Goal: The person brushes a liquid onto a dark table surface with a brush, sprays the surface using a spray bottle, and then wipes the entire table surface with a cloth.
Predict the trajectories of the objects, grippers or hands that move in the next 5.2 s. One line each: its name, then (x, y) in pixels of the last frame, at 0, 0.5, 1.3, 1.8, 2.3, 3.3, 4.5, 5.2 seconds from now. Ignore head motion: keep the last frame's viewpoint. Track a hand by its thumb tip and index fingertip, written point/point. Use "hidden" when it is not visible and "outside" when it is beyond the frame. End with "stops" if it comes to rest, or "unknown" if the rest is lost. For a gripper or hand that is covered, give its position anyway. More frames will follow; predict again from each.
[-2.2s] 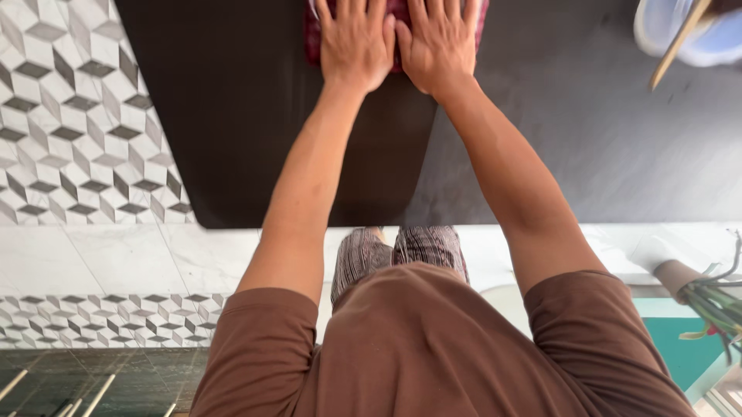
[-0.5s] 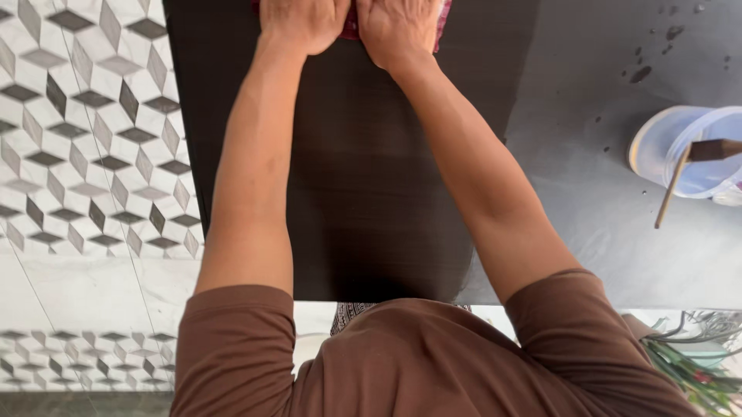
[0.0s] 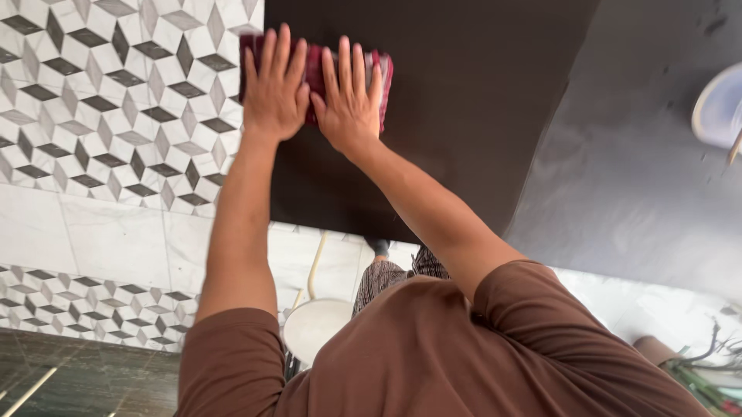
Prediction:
maroon striped cloth: (315, 83) (357, 202) (423, 205) (451, 270) (498, 271) (546, 314) (613, 227) (406, 188)
left hand: (307, 87)/(299, 42) (355, 228)/(341, 181) (383, 239)/(386, 212) (407, 262)/(415, 218) (441, 226)/(445, 214) (383, 238)/(391, 228) (22, 188)/(49, 157) (260, 258)/(272, 243)
right hand: (312, 96)/(327, 50) (366, 243)/(370, 193) (449, 214)/(442, 205) (482, 267)/(475, 261) (617, 319)/(627, 329) outside outside (540, 284)/(538, 277)

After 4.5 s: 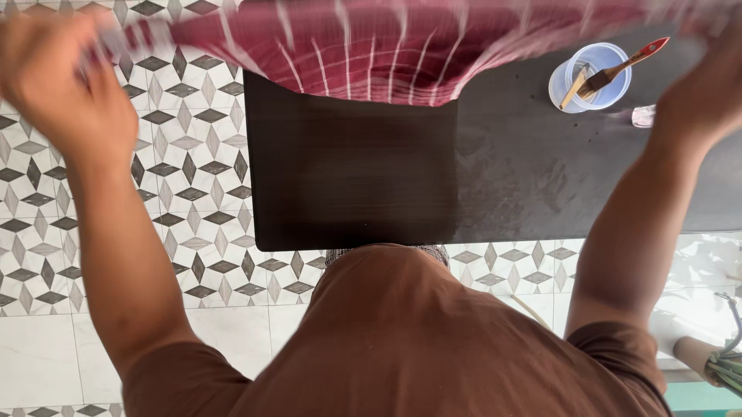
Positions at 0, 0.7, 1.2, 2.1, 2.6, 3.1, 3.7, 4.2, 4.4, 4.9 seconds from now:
maroon striped cloth: (377, 46) (342, 158) (338, 157) (343, 175) (327, 79) (344, 128) (335, 139) (345, 147) (347, 145) (332, 120)
left hand: (88, 43)/(105, 14) (236, 237)/(245, 220) (222, 152)/(226, 155) (245, 155)/(245, 153) (174, 105)/(186, 98) (242, 182)/(243, 178) (221, 141)/(217, 138) (340, 137)/(338, 117) (343, 138)/(342, 130) (312, 131)/(315, 102)
right hand: (720, 19)/(694, 22) (467, 221)/(464, 215) (471, 123)/(467, 123) (442, 148)/(439, 144) (478, 73)/(470, 69) (449, 165)/(448, 161) (443, 109)/(446, 106) (350, 181)/(351, 185) (347, 169)/(348, 175) (360, 150)/(376, 133)

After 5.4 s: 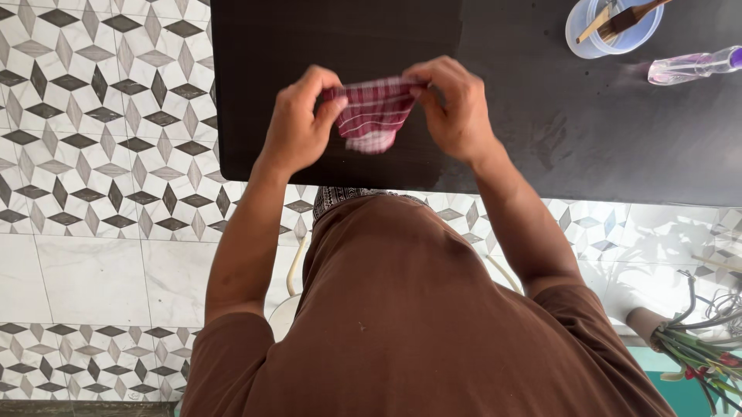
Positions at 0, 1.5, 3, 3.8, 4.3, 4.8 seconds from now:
maroon striped cloth: (373, 111) (330, 24) outside outside outside outside
left hand: (347, 96)/(336, 91) (357, 44)/(347, 2) outside outside outside outside
right hand: (421, 88)/(412, 74) (490, 140)/(498, 125) (482, 142)/(490, 128) stops

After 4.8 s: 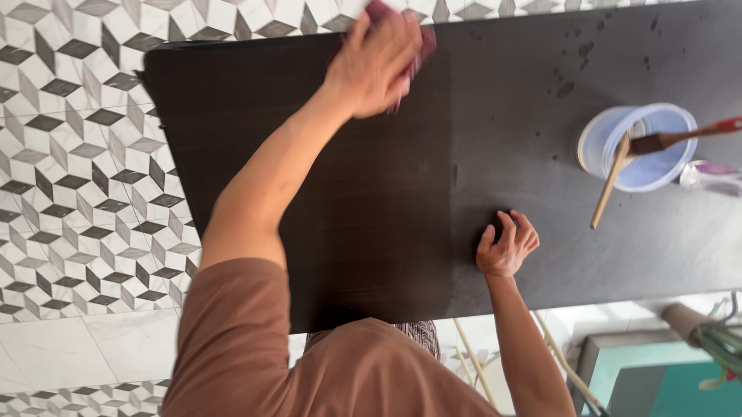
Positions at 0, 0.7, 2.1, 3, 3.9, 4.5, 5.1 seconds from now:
maroon striped cloth: (387, 49) (396, 83) (389, 93) (332, 99) (309, 90) (273, 272) (268, 271)
left hand: (406, 85)/(414, 33) (432, 97)/(418, 50) (424, 85)/(403, 57) (368, 109)/(343, 67) (345, 95)/(320, 58) (300, 274)/(278, 253) (303, 263)/(267, 249)
right hand: (492, 229)/(499, 215) (489, 226)/(497, 211) (484, 229)/(492, 214) (487, 230)/(497, 213) (498, 234)/(508, 217) (512, 229)/(525, 215) (408, 312)/(407, 293)

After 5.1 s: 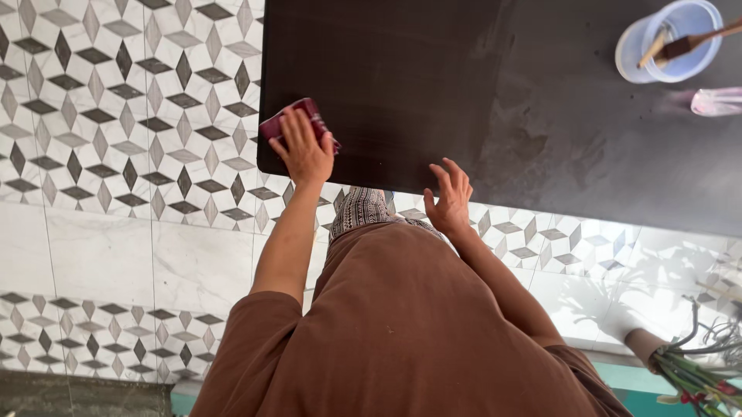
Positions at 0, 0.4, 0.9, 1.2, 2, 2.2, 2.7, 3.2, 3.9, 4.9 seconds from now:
maroon striped cloth: (299, 131) (387, 148) (392, 100) (368, 113) outside (360, 36) (376, 69) (434, 121) (473, 55) (395, 150)
left hand: (334, 132)/(304, 109) (384, 144)/(380, 123) (266, 198)/(258, 186) (262, 183)/(255, 168) (247, 180)/(238, 167) (247, 180)/(233, 164) (251, 173)/(234, 156) (269, 163)/(253, 149) (301, 172)/(270, 156) (311, 173)/(262, 160)
right hand: (427, 193)/(433, 166) (420, 174)/(420, 153) (363, 118)/(387, 78) (344, 133)/(356, 95) outside (337, 60)/(357, 15) (346, 93)/(372, 56) (406, 138)/(435, 107) (446, 54)/(475, 22) (380, 177)/(381, 134)

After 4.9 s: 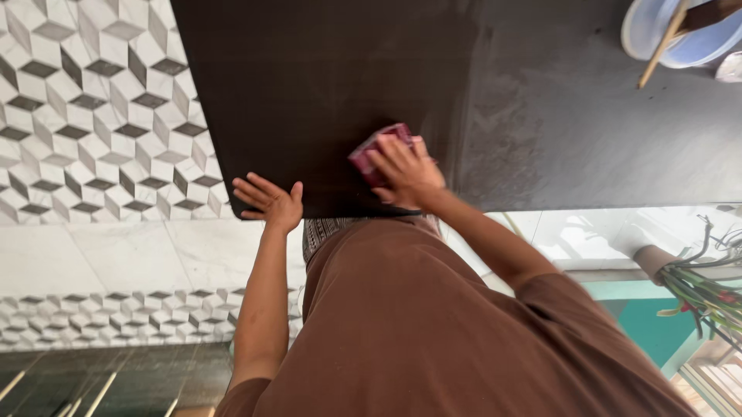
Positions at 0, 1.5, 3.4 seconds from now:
maroon striped cloth: (385, 159) (363, 30) outside
left hand: (300, 182)/(246, 176) (254, 177)/(227, 167) (263, 157)/(235, 144)
right hand: (373, 190)/(368, 143) (335, 76)/(343, 20) outside

